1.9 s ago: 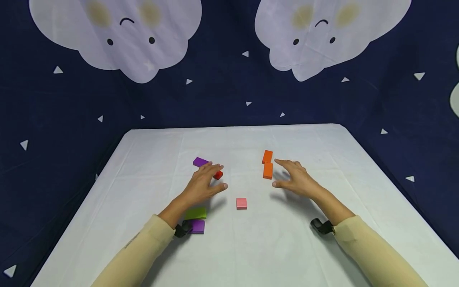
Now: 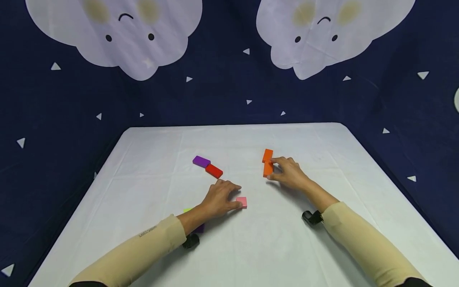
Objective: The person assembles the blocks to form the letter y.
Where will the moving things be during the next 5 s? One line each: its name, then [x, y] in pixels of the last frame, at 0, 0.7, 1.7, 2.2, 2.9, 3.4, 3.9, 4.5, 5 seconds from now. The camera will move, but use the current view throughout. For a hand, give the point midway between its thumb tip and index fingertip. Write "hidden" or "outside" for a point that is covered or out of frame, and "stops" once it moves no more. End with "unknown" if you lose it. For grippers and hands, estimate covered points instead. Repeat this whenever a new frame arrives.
small pink block: [242, 203] [242, 202] [244, 196] [247, 194] [250, 195] stops
orange block: [268, 170] [268, 170] [265, 172] [262, 177] [259, 182] stops
left hand: [242, 197] [242, 201] [244, 198] [246, 195] [249, 197] [251, 197] [251, 197] [253, 191] [254, 188]
right hand: [270, 169] [272, 169] [269, 172] [265, 177] [263, 183] stops

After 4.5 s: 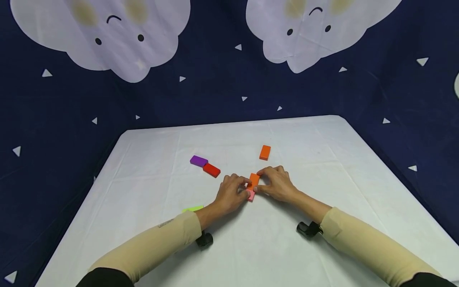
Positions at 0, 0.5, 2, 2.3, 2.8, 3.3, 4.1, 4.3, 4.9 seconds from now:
orange block: [265, 152] [265, 152] [263, 153] [264, 153] [264, 153] [264, 153] [259, 165] stops
right hand: [257, 182] [258, 181] [265, 153] [267, 149] [267, 151] [268, 153] [263, 164] stops

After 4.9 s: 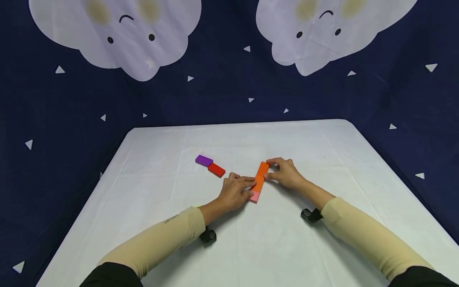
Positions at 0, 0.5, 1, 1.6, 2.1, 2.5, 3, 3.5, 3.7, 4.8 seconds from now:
right hand: [267, 169] [267, 169] [266, 168] [266, 168] [266, 168] [265, 165] [262, 174] [261, 173] [261, 173] [257, 179]

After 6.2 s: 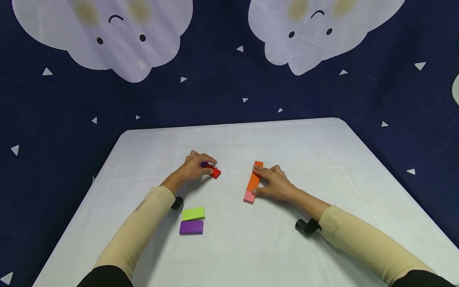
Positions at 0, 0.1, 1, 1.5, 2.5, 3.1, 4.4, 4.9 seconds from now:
red block: [214, 172] [214, 172] [213, 172] [216, 172] [235, 186] [237, 190] stops
left hand: [215, 168] [213, 168] [212, 171] [216, 172] [235, 186] [236, 191] [236, 191] [222, 170]

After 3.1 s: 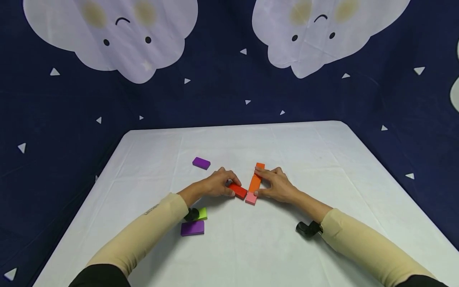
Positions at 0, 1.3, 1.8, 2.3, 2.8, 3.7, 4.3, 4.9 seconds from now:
purple block: [202, 163] [202, 163] [202, 163] [203, 163] [204, 162] [209, 165] [222, 183] [224, 182]
left hand: [237, 192] [238, 192] [224, 171] [199, 161] [202, 161] [207, 165] [221, 182] [224, 182]

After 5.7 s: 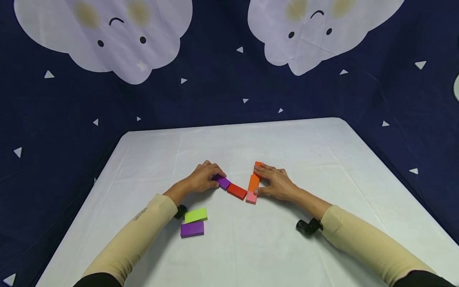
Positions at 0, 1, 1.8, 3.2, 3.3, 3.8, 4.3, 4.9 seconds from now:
lime green block: [196, 215] [196, 215] [196, 215] [198, 219] [200, 219] [196, 213] [201, 211] [238, 217]
left hand: [222, 181] [220, 179] [197, 204] [198, 219] [200, 219] [195, 214] [201, 212] [238, 218]

